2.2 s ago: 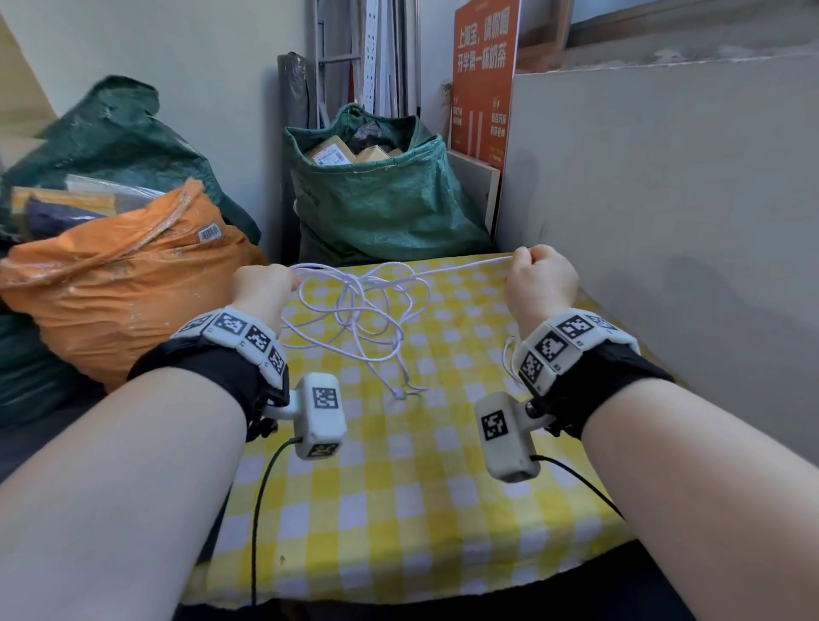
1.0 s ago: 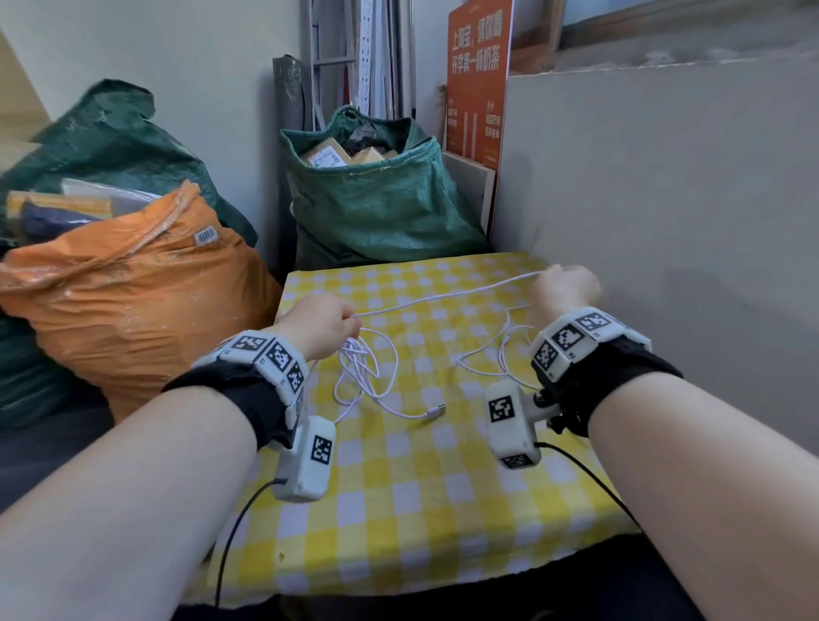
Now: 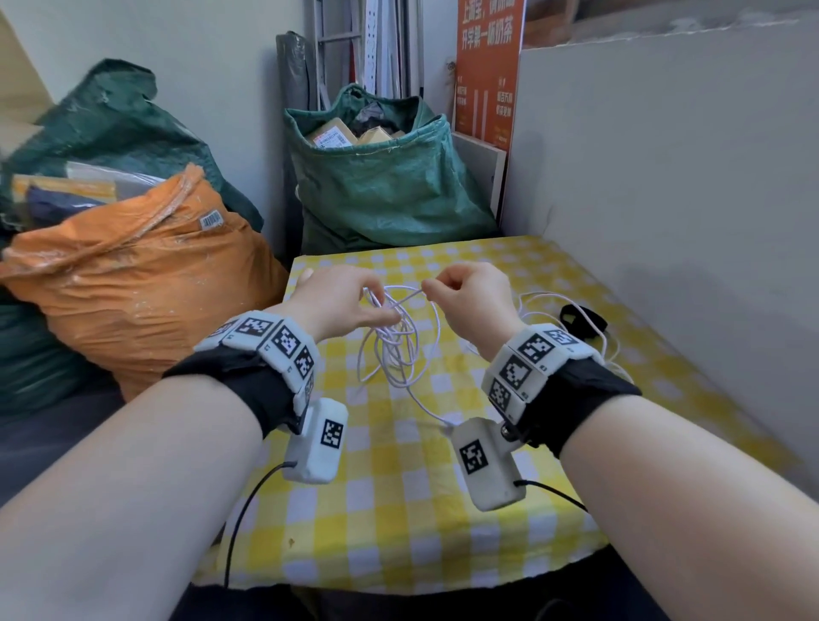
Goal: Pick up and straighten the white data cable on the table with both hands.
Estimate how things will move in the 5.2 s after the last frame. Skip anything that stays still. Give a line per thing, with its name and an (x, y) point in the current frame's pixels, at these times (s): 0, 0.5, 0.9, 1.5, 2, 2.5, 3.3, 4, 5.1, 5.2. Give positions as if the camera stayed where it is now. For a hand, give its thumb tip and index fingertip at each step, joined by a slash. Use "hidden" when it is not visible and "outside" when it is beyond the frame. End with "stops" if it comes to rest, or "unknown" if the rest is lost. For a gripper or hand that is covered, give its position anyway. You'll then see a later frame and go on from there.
white data cable: (399, 330) (406, 310) (412, 307) (425, 295) (416, 311) (417, 322) (425, 323) (425, 336) (399, 327) (395, 328)
left hand: (404, 311)/(382, 304) (384, 304)/(368, 295) (397, 303)/(376, 297) (395, 292)/(359, 290) (407, 291)/(381, 287) (416, 300)/(410, 296) (382, 277)/(382, 288) (406, 311)/(414, 295) (358, 295)/(359, 283) (349, 301)/(361, 297)
right hand: (428, 279)/(434, 298) (433, 286)/(430, 302) (424, 272)/(422, 289) (461, 260)/(457, 278) (420, 299)/(417, 291) (415, 298)/(413, 292) (441, 287)/(449, 306) (417, 290)/(426, 295) (468, 302)/(438, 309) (457, 304)/(431, 311)

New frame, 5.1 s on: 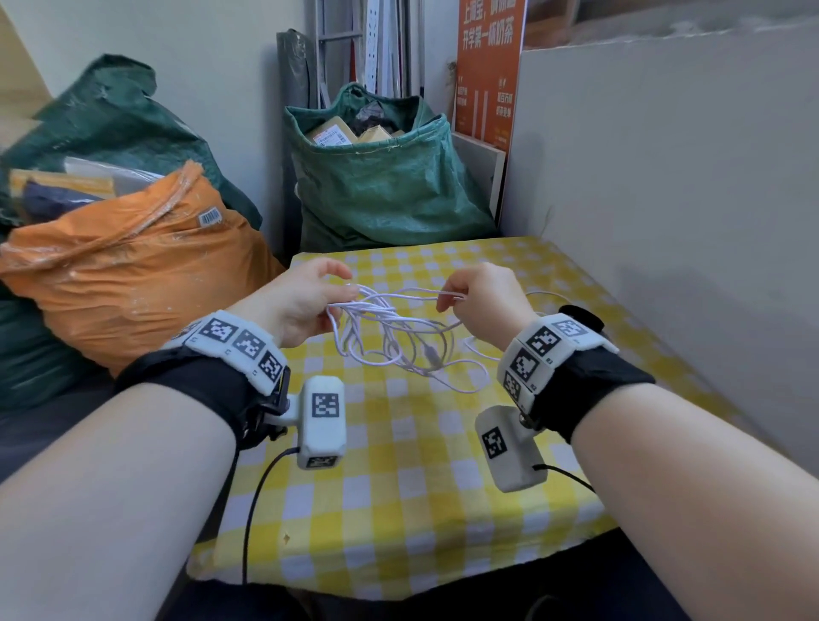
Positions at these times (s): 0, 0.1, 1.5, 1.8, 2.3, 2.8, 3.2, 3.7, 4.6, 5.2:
white data cable: (397, 325) (393, 327) (393, 320) (395, 345) (425, 348) (418, 342) (401, 309) (408, 323) (407, 333) (393, 321)
left hand: (357, 293)/(358, 280) (347, 299)/(359, 295) (322, 309)/(320, 301) (303, 301)/(309, 294) (439, 338)/(436, 338) (434, 321)/(429, 331) (292, 299)/(307, 285) (290, 286)/(286, 285) (317, 275)/(305, 263) (359, 307)/(358, 332)
right hand: (467, 301)/(437, 308) (455, 303)/(430, 310) (500, 301)/(465, 303) (462, 316)/(455, 318) (432, 305)/(422, 288) (440, 304)/(419, 281) (485, 292)/(471, 283) (489, 280)/(477, 279) (462, 257)/(469, 276) (564, 217)/(544, 236)

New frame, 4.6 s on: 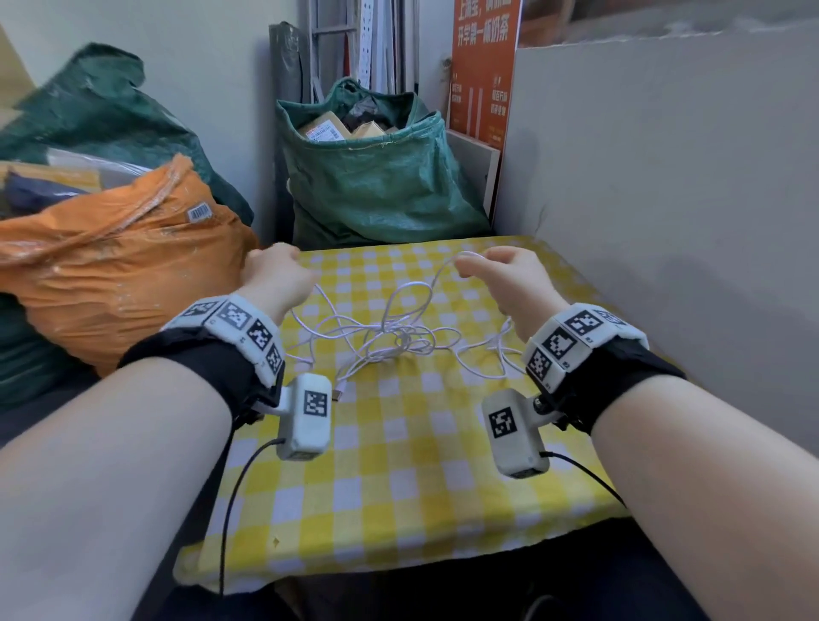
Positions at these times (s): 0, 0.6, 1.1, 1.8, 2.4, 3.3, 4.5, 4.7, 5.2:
white data cable: (399, 333) (385, 320) (411, 300) (412, 279) (393, 304) (401, 311) (409, 334) (413, 334) (407, 324)
left hand: (309, 273)/(296, 261) (351, 306)/(350, 331) (372, 286)/(358, 312) (376, 282)/(356, 305) (349, 307)/(339, 322) (382, 326)/(380, 327) (405, 324)/(401, 322) (384, 315)/(414, 306) (385, 278)/(404, 294)
right hand: (456, 256)/(463, 275) (558, 216)/(538, 235) (450, 288)/(450, 259) (465, 269)/(452, 280) (507, 283)/(494, 298) (428, 297)/(422, 313) (432, 279)/(433, 303) (441, 271)/(440, 297) (438, 270)/(439, 294)

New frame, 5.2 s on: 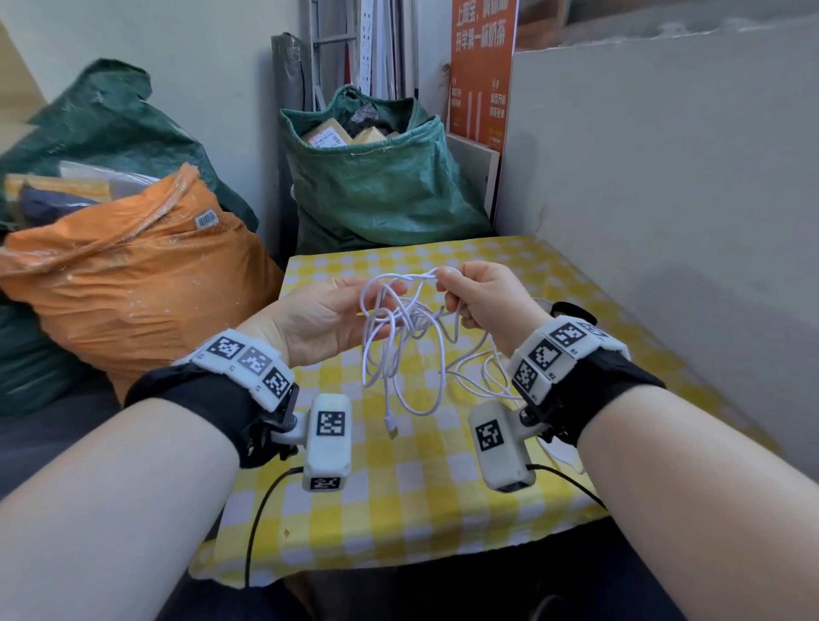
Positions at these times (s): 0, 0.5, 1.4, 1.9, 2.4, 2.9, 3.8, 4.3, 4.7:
white data cable: (409, 320) (410, 318) (426, 327) (415, 332) (406, 325) (389, 327) (423, 284) (402, 317) (395, 327)
left hand: (387, 276)/(406, 292) (400, 288)/(389, 298) (397, 325)/(386, 310) (406, 295)/(403, 276) (394, 281)/(403, 273) (293, 290)/(278, 279) (316, 309)/(328, 325) (380, 292)/(390, 303) (376, 314)/(382, 322)
right hand: (438, 268)/(440, 291) (434, 268)/(437, 291) (431, 265)/(427, 280) (420, 295)/(428, 308) (435, 287)/(413, 283) (477, 262)/(455, 254) (557, 262)/(536, 248) (428, 296)/(418, 275) (419, 296)/(428, 312)

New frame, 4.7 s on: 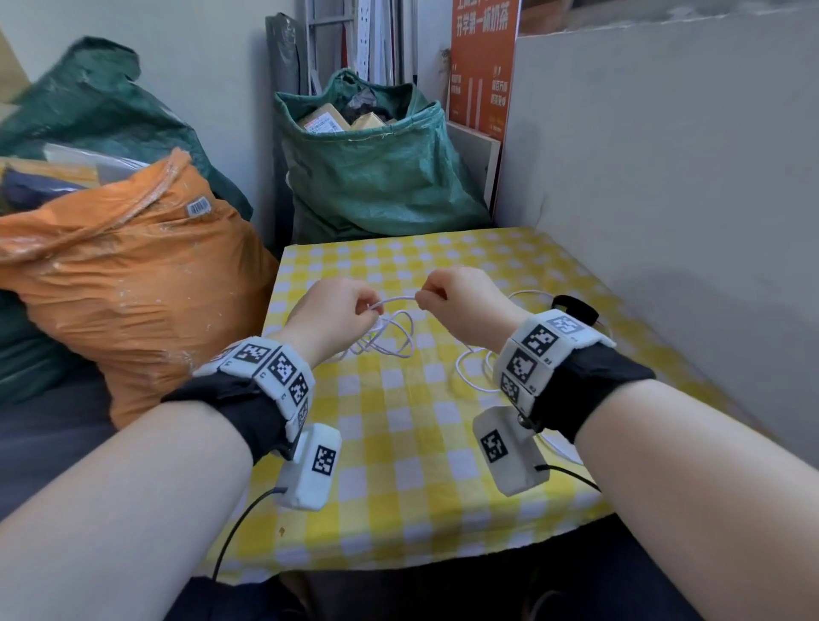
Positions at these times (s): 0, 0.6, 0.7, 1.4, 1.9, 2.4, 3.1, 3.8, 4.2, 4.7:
white data cable: (394, 320) (416, 331) (416, 331) (409, 322) (379, 299) (397, 300) (396, 284) (375, 248) (395, 296) (387, 314)
left hand: (374, 306)/(381, 315) (338, 320)/(343, 320) (362, 322)/(364, 316) (401, 300)/(415, 292) (362, 262)/(368, 263) (383, 274)/(387, 262) (389, 249)/(388, 237) (279, 260)/(288, 265) (297, 288)/(296, 296) (339, 318)/(339, 319)
right hand: (419, 288)/(428, 305) (529, 290)/(534, 304) (528, 298)/(528, 305) (411, 273)/(409, 290) (463, 229)/(459, 244) (422, 259)/(415, 236) (394, 263)/(385, 243) (492, 204)/(487, 210) (505, 203)/(503, 220) (527, 239)/(523, 237)

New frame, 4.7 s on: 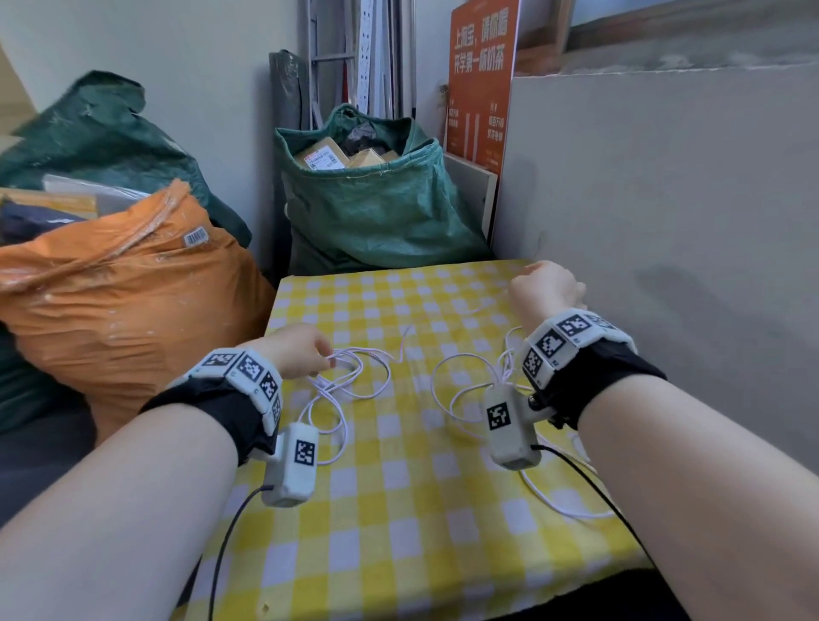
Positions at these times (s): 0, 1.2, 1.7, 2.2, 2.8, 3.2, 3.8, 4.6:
white data cable: (384, 359) (390, 268) (449, 296) (414, 313) (450, 341) (413, 349) (418, 355) (413, 379)
left hand: (333, 362)/(334, 362) (375, 276)/(375, 296) (362, 271)/(366, 287) (392, 260)/(392, 276) (320, 246)/(327, 274) (392, 255)/(389, 273) (370, 291)/(381, 299) (363, 311)/(357, 328)
right hand: (527, 283)/(523, 279) (409, 252)/(405, 279) (471, 270)/(466, 254) (415, 242)/(415, 270) (504, 313)/(499, 318) (397, 257)/(389, 277) (428, 280)/(421, 294) (396, 283)/(418, 303)

